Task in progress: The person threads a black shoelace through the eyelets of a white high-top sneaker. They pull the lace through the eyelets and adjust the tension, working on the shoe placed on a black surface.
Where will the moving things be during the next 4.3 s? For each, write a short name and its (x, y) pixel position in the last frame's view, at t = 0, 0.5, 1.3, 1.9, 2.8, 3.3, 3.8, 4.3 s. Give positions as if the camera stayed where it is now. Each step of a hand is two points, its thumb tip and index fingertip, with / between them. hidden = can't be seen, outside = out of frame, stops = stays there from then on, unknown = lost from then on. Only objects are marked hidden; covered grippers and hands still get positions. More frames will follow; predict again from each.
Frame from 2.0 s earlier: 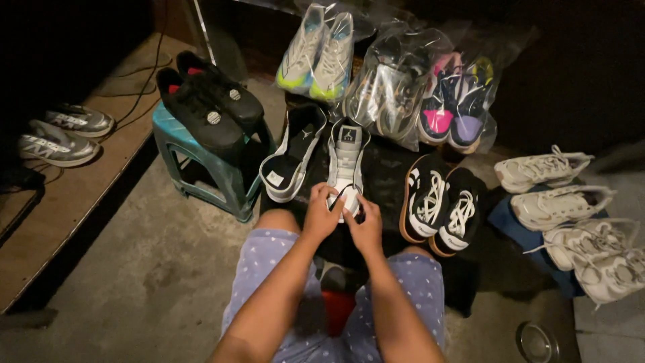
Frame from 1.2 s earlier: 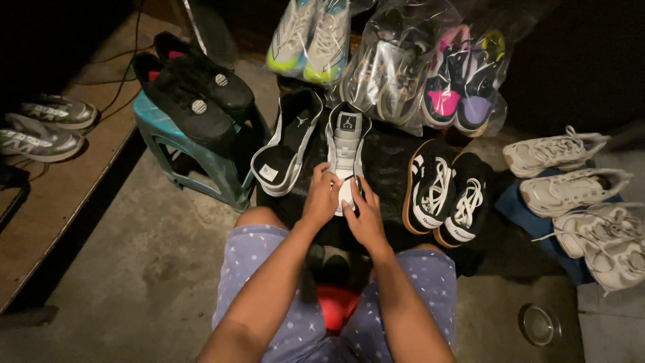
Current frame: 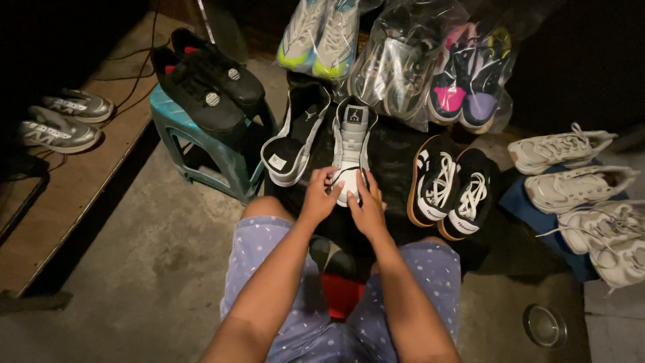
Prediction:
left hand: (342, 184)/(334, 169) (352, 178)/(349, 166) (352, 170)/(345, 173) (344, 169)/(338, 173) (333, 172)/(330, 178) (332, 147)/(336, 160) (348, 164)/(334, 158) (352, 176)/(353, 172)

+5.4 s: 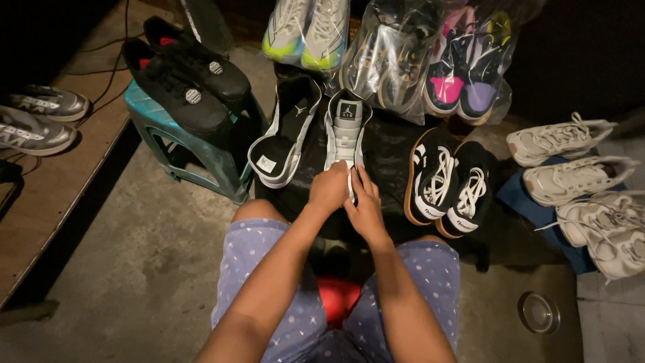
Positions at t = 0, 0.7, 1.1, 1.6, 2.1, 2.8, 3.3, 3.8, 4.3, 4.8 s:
left hand: (345, 178)/(343, 176) (343, 190)/(336, 178) (331, 181)/(331, 183) (326, 180)/(328, 180) (326, 173)/(330, 177) (329, 169)/(331, 171) (335, 168)/(335, 175) (331, 159)/(333, 166) (336, 146)/(332, 159) (332, 138)/(334, 150)
right hand: (347, 200)/(352, 169) (344, 197)/(352, 170) (344, 195)/(352, 169) (343, 195)/(352, 169) (344, 195)/(352, 169) (362, 180)/(369, 170) (379, 163)/(373, 170) (403, 145)/(394, 152) (421, 120)/(410, 126) (395, 136)/(398, 135)

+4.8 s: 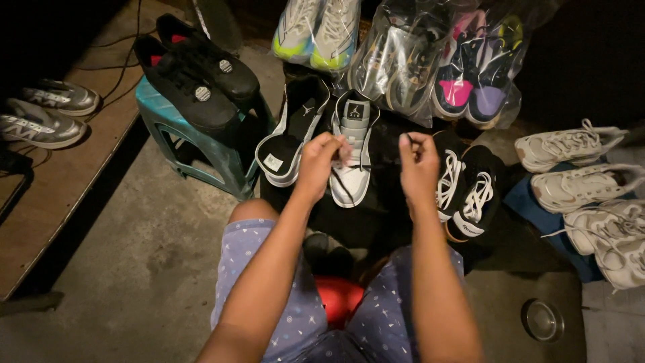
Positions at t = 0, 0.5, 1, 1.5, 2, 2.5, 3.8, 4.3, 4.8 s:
left hand: (341, 139)/(342, 151) (347, 170)/(350, 165) (354, 171)/(349, 169) (349, 172)/(347, 174) (335, 170)/(335, 170) (337, 167)/(337, 167) (317, 132)/(348, 135) (327, 153)/(347, 157) (347, 148)/(360, 152)
right hand: (404, 138)/(407, 137) (358, 174)/(367, 166) (361, 172)/(364, 170) (363, 171)/(365, 169) (363, 172)/(365, 169) (361, 174)/(370, 167) (402, 150)/(410, 139) (371, 183)/(379, 171) (369, 199)/(379, 179)

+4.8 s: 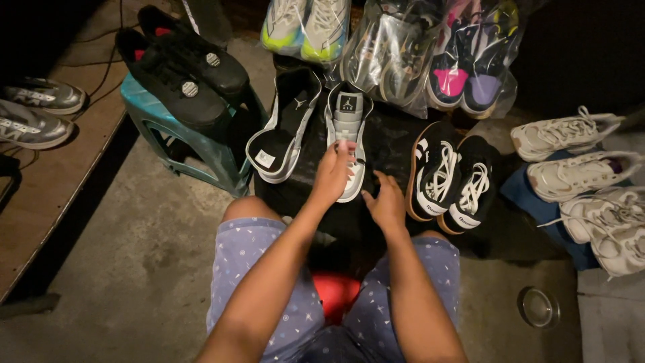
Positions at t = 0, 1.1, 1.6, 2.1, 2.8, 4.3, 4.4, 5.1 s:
white and grey high-top sneaker: (346, 140) (346, 140) (346, 140) (346, 140) (346, 140) (345, 147) (344, 148) (355, 172)
black shoelace: (356, 161) (357, 168) (361, 167) (362, 163) (357, 165) (353, 170) (353, 171) (359, 195)
left hand: (341, 141)/(354, 145) (377, 178)/(375, 168) (369, 184)/(372, 169) (353, 181)/(356, 159) (353, 183)/(350, 160) (361, 190)/(358, 164) (362, 192)/(357, 168) (368, 221)/(366, 197)
right hand: (365, 193)/(375, 173) (383, 170)/(384, 169) (399, 149)/(404, 147) (395, 158)/(399, 157) (364, 172)/(363, 161) (361, 168)/(365, 167) (363, 171)/(365, 170) (370, 191)/(377, 190)

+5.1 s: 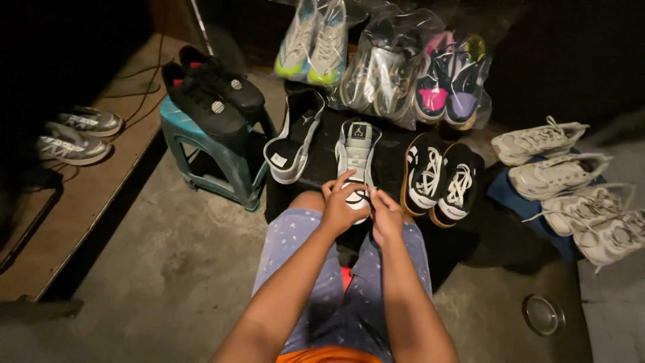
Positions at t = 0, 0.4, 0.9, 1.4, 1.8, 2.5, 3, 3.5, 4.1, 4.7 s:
white and grey high-top sneaker: (356, 168) (357, 173) (350, 173) (338, 172) (334, 173) (327, 175) (326, 174) (327, 176) (323, 178) (321, 177)
black shoelace: (361, 192) (361, 196) (353, 196) (341, 196) (338, 196) (334, 194) (336, 192) (344, 191) (340, 197) (339, 198)
left hand: (368, 211)/(366, 190) (369, 213)/(367, 193) (359, 213)/(357, 193) (348, 205)/(342, 187) (342, 212)/(337, 192) (340, 203)/(332, 184) (343, 197)/(342, 192) (352, 193)/(351, 197) (341, 198)/(341, 198) (345, 206)/(341, 200)
right hand: (369, 186)/(376, 188) (369, 192)/(378, 192) (361, 197)/(370, 195) (352, 194)/(355, 193) (348, 197)/(350, 196) (342, 197)/(345, 195) (348, 191)/(347, 191) (355, 191)/(354, 190) (352, 190)/(349, 194) (348, 192)/(344, 191)

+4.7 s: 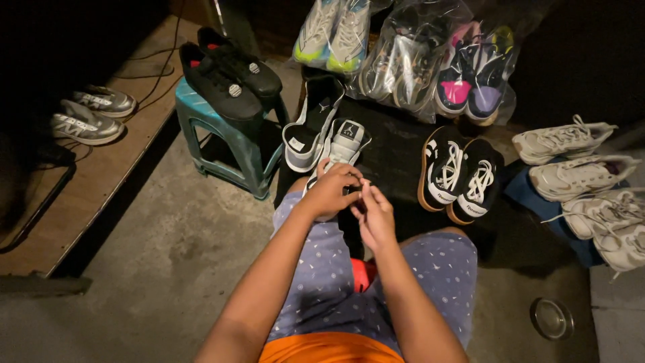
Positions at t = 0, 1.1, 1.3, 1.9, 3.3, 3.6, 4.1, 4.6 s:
left hand: (361, 196)/(357, 190) (363, 187)/(364, 175) (364, 179)/(367, 181) (354, 175)/(356, 175) (362, 188)/(358, 192) (355, 184)/(347, 192) (360, 186)/(359, 192) (369, 188)/(367, 184)
right hand: (365, 182)/(360, 180) (373, 180)/(368, 179) (373, 178)/(367, 180) (361, 179)/(355, 183) (368, 187)/(365, 192) (372, 184)/(371, 188) stops

